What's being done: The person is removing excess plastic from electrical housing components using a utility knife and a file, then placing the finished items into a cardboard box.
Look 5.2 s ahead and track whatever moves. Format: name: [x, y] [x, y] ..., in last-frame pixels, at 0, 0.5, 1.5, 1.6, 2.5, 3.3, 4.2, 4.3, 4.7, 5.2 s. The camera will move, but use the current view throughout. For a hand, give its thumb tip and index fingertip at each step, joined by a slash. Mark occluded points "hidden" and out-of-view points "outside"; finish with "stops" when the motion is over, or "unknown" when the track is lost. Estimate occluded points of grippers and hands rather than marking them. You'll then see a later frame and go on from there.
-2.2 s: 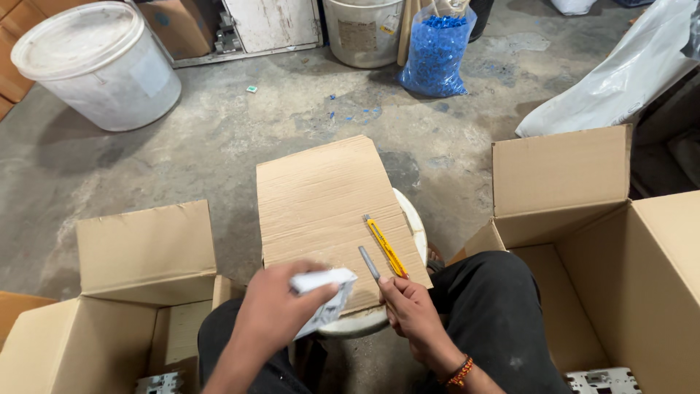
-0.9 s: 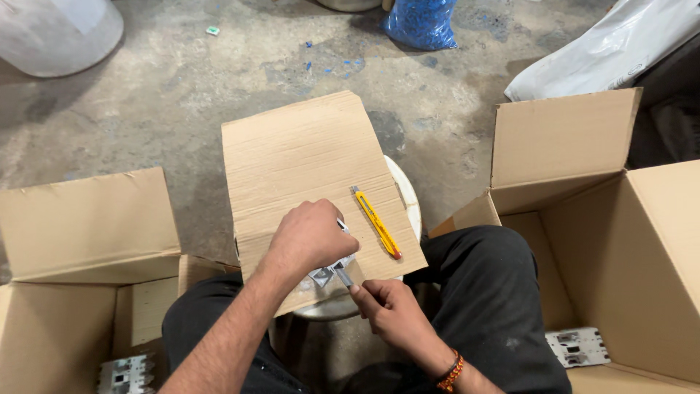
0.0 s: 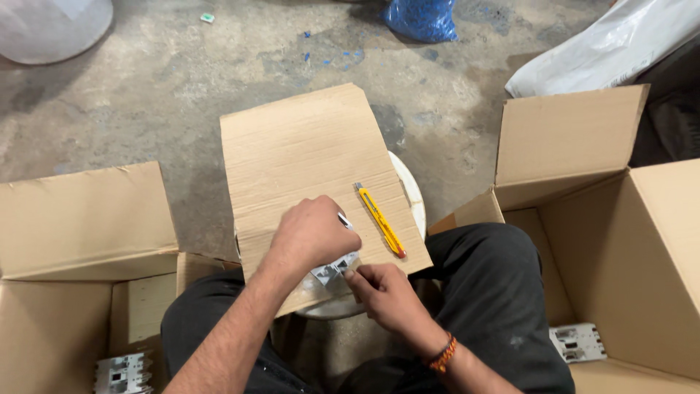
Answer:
white plastic breaker housing: [335, 254] [336, 255] [338, 255] [342, 254] [362, 238] [338, 240] [354, 247] [358, 251] stops
metal file with wooden handle: [352, 278] [347, 273] [376, 314] [378, 314] [389, 310] [387, 307] [382, 309] [381, 313] [388, 297] [374, 269]
left hand: [345, 240]/[337, 237] [346, 240]/[336, 237] [356, 241]/[344, 213] [361, 241]/[347, 202] [374, 252]/[363, 212] [361, 233]/[340, 200] [385, 238]/[365, 217] [391, 241]/[370, 222] [394, 237]/[367, 221] [397, 240]/[372, 225]
right hand: [346, 272]/[362, 299] [345, 271]/[360, 294] [382, 324]/[400, 333] [385, 321]/[401, 330] [394, 317]/[410, 326] [391, 314]/[408, 325] [388, 320]/[401, 327] [385, 323]/[402, 330] [394, 306]/[410, 324] [373, 271]/[385, 294]

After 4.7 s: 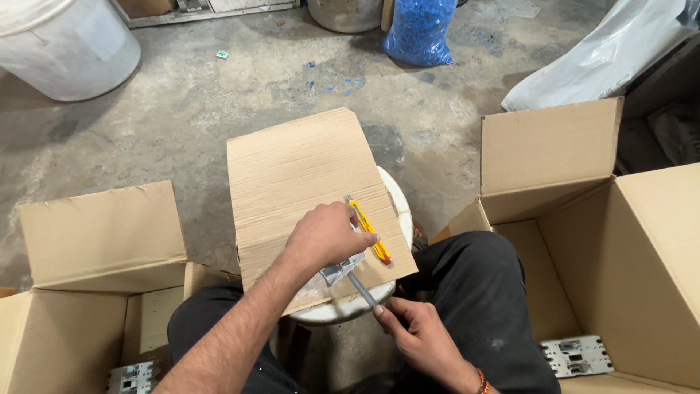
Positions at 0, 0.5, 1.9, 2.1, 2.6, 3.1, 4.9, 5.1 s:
white plastic breaker housing: [342, 255] [344, 255] [343, 259] [343, 260] [340, 258] [339, 256] hidden [336, 339]
metal file with wooden handle: [371, 300] [356, 275] [358, 283] [353, 279] [348, 270] [375, 320] [349, 253] [349, 253]
left hand: [373, 243]/[350, 228] [375, 245]/[354, 232] [361, 240]/[348, 240] [359, 242]/[348, 239] stops
right hand: [376, 308]/[393, 326] [356, 275]/[368, 297] [357, 282]/[370, 306] [350, 273]/[363, 299] [345, 268]/[363, 293] [381, 325]/[399, 347] [357, 231]/[371, 232] [361, 223]/[374, 223]

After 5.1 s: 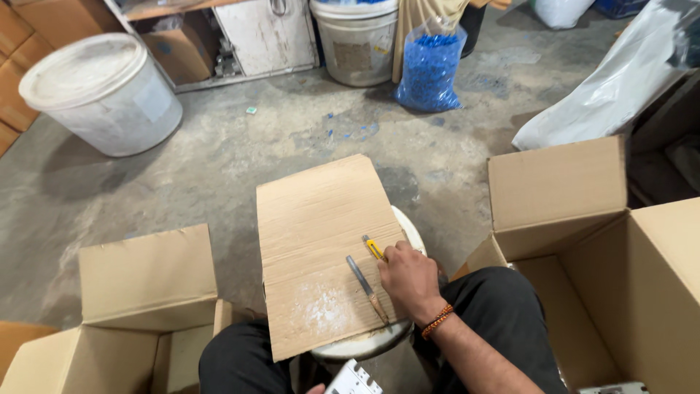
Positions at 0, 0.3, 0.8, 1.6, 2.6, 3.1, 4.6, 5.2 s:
white plastic breaker housing: [352, 385] [315, 387] [299, 376] [289, 391] outside outside outside outside
yellow utility knife: [382, 260] [373, 264] [357, 308] [339, 323] [306, 380] [308, 380] [312, 376] [335, 354]
left hand: [313, 383]/[320, 379] [283, 378]/[298, 369] [241, 378]/[278, 353] outside/[303, 368] outside/[253, 353] outside/[278, 360] outside/[279, 359] outside/[280, 364]
right hand: [376, 262]/[389, 262] [370, 270]/[377, 268] [341, 319]/[341, 330] [335, 327]/[327, 339] [326, 387]/[308, 371] [335, 389]/[314, 372] [332, 388]/[316, 373] [349, 362]/[338, 350]

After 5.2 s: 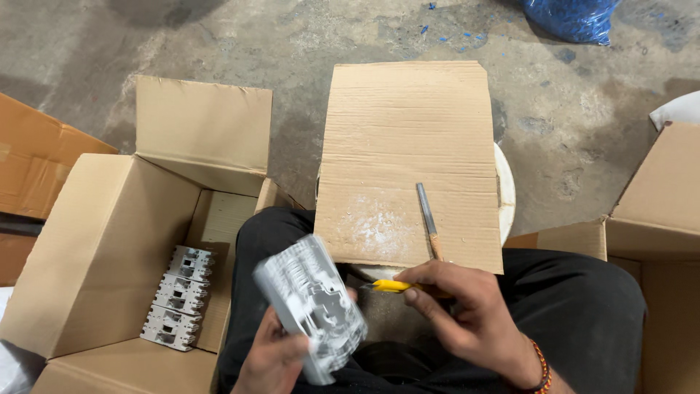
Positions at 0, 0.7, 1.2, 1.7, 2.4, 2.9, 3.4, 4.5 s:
white plastic breaker housing: [311, 309] [327, 336] [322, 338] [323, 334] [313, 322] [333, 315] [390, 309] [675, 310]
yellow utility knife: [402, 288] [365, 312] [362, 319] [364, 318] [384, 293] [460, 204] [424, 207] [424, 207]
left hand: [310, 336]/[328, 269] [313, 299]/[346, 324] [310, 299]/[341, 328] [312, 295]/[345, 330] [291, 285]/[335, 310] [327, 307]/[349, 298] [362, 305]/[359, 271] [489, 290]/[488, 271]
right hand: [409, 298]/[401, 281] [374, 329]/[358, 311] [369, 336]/[354, 320] [373, 331]/[358, 318] [390, 302]/[381, 287] [450, 216]/[462, 189] [413, 266]/[403, 253] outside

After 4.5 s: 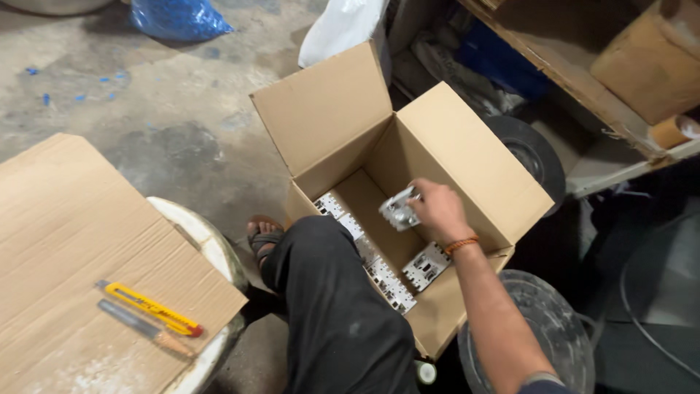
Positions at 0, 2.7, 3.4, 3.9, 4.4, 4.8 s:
white plastic breaker housing: [402, 208] hidden hidden [414, 274] stops
metal file with wooden handle: [147, 328] [147, 328] [147, 328] [147, 328] [138, 327] [146, 348]
left hand: [256, 341]/[248, 322] outside outside outside outside outside

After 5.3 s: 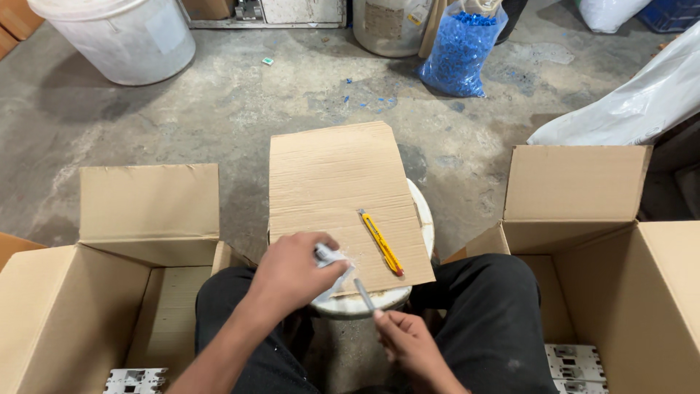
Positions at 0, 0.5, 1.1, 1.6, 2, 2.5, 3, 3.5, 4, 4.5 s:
white plastic breaker housing: [329, 271] [346, 261] [348, 259] [345, 259] [343, 258] [345, 258] [345, 258] [342, 255] [345, 257] [362, 247]
metal file with wooden handle: [371, 308] [359, 307] [349, 291] [349, 292] [348, 288] [351, 288] [347, 286] [368, 326] [374, 306] [380, 298]
left hand: [344, 267]/[331, 250] [373, 248]/[349, 248] [374, 252]/[350, 251] [369, 254]/[348, 250] [366, 252]/[347, 249] [365, 252]/[347, 248] [365, 252]/[346, 248] [365, 245]/[347, 241] [368, 245]/[351, 216] [369, 253]/[354, 217]
right hand: [377, 311]/[380, 336] [371, 311]/[381, 334] [356, 285]/[368, 308] [355, 283]/[366, 307] [351, 280]/[361, 304] [351, 279]/[361, 303] [350, 278]/[361, 302] [379, 321]/[398, 342] [387, 305]/[399, 323] [396, 300]/[407, 320]

